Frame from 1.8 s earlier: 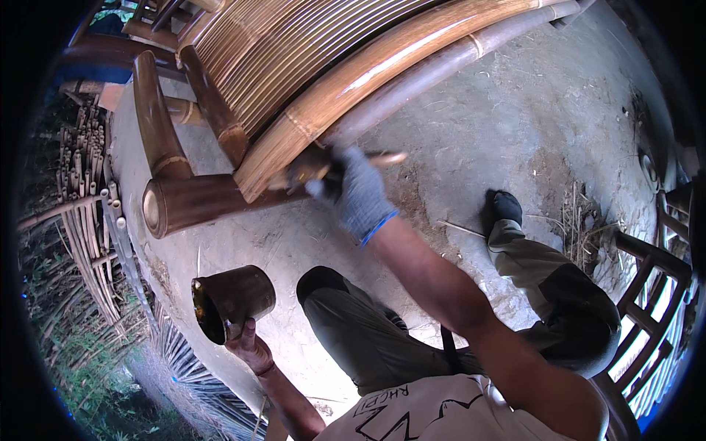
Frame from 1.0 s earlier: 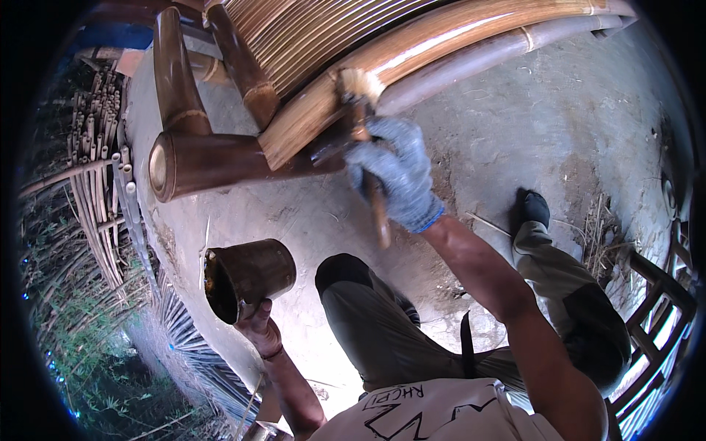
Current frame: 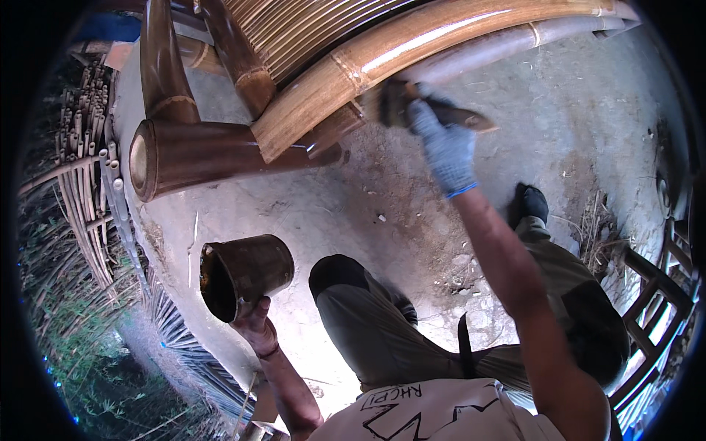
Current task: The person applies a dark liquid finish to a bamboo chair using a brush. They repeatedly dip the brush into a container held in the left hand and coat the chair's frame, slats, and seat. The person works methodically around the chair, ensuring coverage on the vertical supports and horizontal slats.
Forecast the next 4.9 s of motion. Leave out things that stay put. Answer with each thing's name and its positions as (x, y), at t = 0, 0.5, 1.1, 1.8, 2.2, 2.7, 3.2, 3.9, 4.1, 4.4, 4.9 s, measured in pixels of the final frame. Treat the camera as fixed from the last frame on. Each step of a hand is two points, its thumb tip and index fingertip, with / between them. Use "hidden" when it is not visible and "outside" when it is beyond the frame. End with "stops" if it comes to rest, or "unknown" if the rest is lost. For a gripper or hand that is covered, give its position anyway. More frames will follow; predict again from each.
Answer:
wooden-handled paint brush: (419, 108) (581, 31) (421, 116) (364, 168) (500, 85) (482, 75) (503, 102) (527, 238) (629, 173) (607, 95) (567, 52)
dark cylindrical varnish container: (246, 276) (234, 278) (237, 276) (247, 271) (263, 257) (273, 236) (346, 223) (499, 217) (535, 184) (532, 141) (460, 135)
left hand: (262, 300)/(232, 279) (250, 303)/(219, 281) (253, 304)/(221, 279) (264, 302)/(233, 275) (281, 290)/(254, 259) (290, 272)/(255, 241) (383, 267)/(315, 197) (503, 265)/(492, 176) (529, 238)/(516, 151) (542, 188)/(514, 111) (486, 182)/(436, 126)
right hand: (415, 106)/(418, 91) (578, 32)/(580, 20) (412, 113)/(411, 104) (366, 160)/(360, 158) (512, 82)/(505, 82) (474, 86)/(477, 62) (507, 130)/(503, 94) (534, 249)/(519, 228) (629, 193)/(622, 157) (628, 99)/(614, 84) (570, 53)/(566, 46)

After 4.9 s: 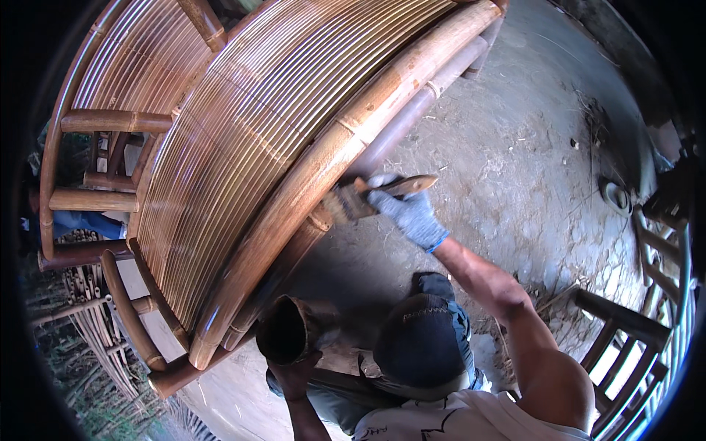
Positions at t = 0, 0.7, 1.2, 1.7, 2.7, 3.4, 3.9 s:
wooden-handled paint brush: (373, 195) (492, 53) (484, 81) (358, 213) (521, 45) (517, 21) (495, 51)
dark cylindrical varnish container: (296, 329) (300, 315) (289, 317) (283, 335) hidden hidden hidden
left hand: (321, 356)/(278, 328) (320, 326)/(277, 302) (313, 321)/(270, 295) (303, 345)/(257, 321) unknown
right hand: (374, 198)/(373, 184) (488, 49)/(488, 46) (494, 81)/(490, 80) (354, 202)/(347, 205) (525, 40)/(524, 37) (516, 20)/(519, 18) (495, 48)/(504, 51)

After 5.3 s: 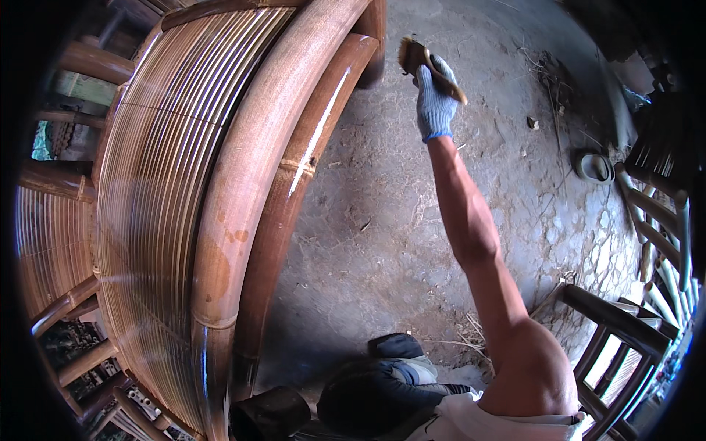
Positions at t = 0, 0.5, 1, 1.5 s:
wooden-handled paint brush: (428, 66) (377, 106) (468, 21) outside
dark cylindrical varnish container: (270, 415) (272, 423) (277, 430) (291, 421)
left hand: (288, 382)/(242, 370) (290, 389)/(244, 378) (297, 403)/(247, 394) (323, 439)/(255, 410)
right hand: (420, 69)/(432, 60) (379, 101)/(382, 96) (480, 23)/(475, 9) outside

